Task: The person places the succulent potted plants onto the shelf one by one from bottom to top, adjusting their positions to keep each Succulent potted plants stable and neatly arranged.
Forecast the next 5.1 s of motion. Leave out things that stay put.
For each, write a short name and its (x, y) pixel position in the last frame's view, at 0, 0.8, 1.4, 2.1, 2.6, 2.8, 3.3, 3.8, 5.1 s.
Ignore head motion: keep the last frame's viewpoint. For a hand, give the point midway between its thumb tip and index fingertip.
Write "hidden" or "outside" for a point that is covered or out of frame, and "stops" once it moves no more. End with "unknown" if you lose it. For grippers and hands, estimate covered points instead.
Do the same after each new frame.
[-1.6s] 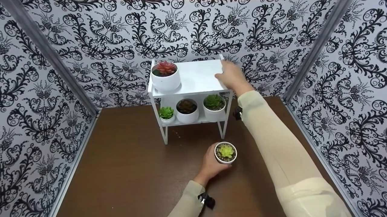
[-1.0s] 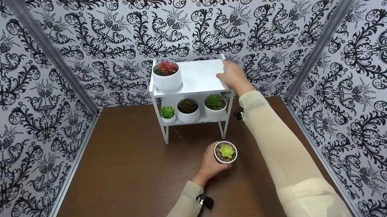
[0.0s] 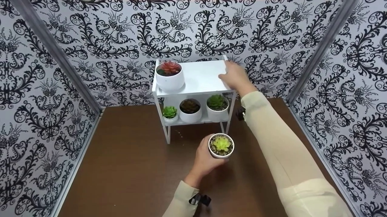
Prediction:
white pot with yellow-green succulent: (221, 146) (217, 144) (212, 139) (206, 127) (204, 124) (203, 122) (201, 116) (204, 109) (197, 92)
left hand: (223, 148) (220, 145) (214, 140) (208, 129) (207, 126) (206, 124) (205, 118) (207, 110) (199, 93)

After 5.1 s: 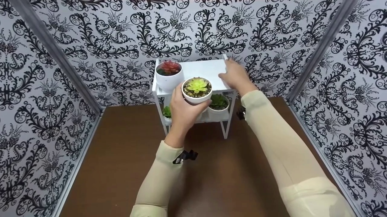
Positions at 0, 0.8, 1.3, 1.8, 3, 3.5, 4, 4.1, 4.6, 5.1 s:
white pot with yellow-green succulent: (197, 92) (196, 82) (197, 79) (199, 77) (200, 75) stops
left hand: (200, 93) (198, 83) (199, 80) (201, 79) (199, 79) (197, 80) (196, 80) (196, 80) (199, 80) (200, 81)

